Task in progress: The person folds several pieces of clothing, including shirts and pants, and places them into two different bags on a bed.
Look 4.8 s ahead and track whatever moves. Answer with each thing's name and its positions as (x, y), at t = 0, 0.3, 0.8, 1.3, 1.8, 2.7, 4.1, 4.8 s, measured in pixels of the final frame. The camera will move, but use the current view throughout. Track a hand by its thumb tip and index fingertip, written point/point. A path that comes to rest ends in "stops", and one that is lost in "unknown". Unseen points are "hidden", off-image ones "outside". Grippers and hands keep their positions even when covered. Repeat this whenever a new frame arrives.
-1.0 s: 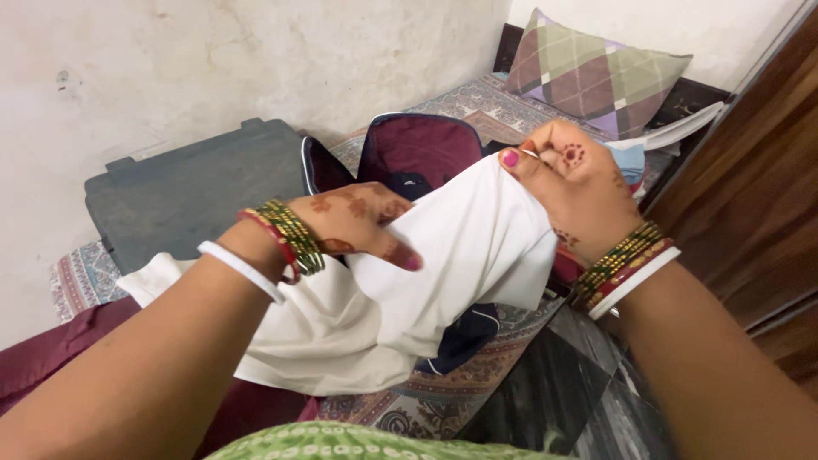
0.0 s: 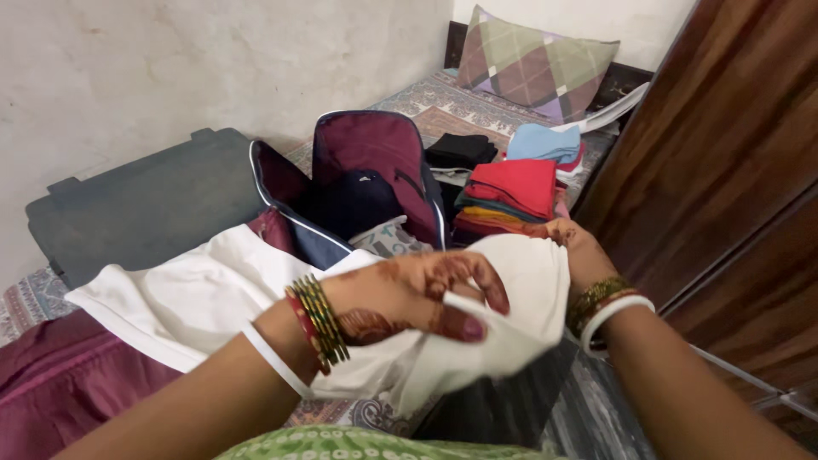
white garment: (377, 326) (412, 298) (411, 331) (449, 267) (296, 265) (240, 304) (305, 234) (309, 227)
left hand: (485, 341)/(505, 311) (527, 408)/(544, 388) (474, 323)/(484, 297) (302, 194)/(293, 181) outside (153, 280)/(168, 262) (148, 225)/(218, 240) (192, 205)/(190, 191)
right hand: (535, 234)/(533, 230) (553, 263)/(563, 250) (577, 256)/(568, 254) (594, 176)/(590, 176) (423, 68)/(415, 61) (289, 184)/(295, 181) (388, 105)/(373, 123) (459, 140)/(461, 120)

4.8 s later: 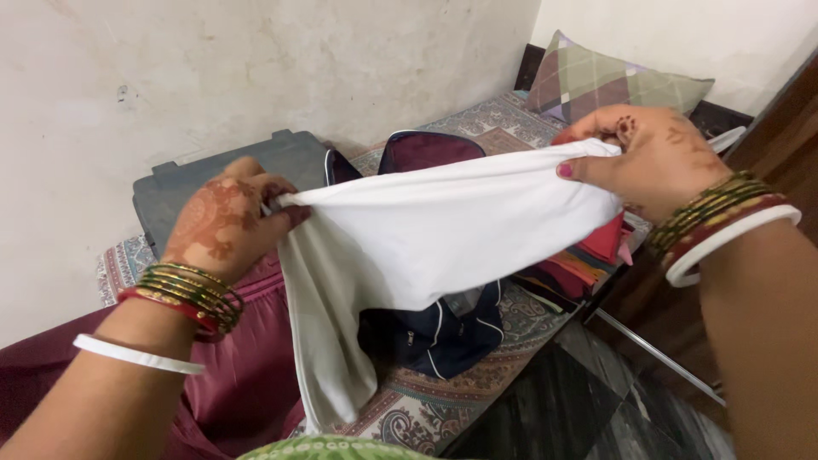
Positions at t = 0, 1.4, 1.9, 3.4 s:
white garment: (403, 243) (319, 306) (273, 304) (269, 323)
left hand: (300, 210)/(298, 196) (252, 376)/(257, 364) (241, 367)/(239, 353) (166, 350)/(210, 322)
right hand: (565, 174)/(568, 153) (447, 288)/(443, 281) (315, 252)/(302, 226) (363, 334)/(345, 318)

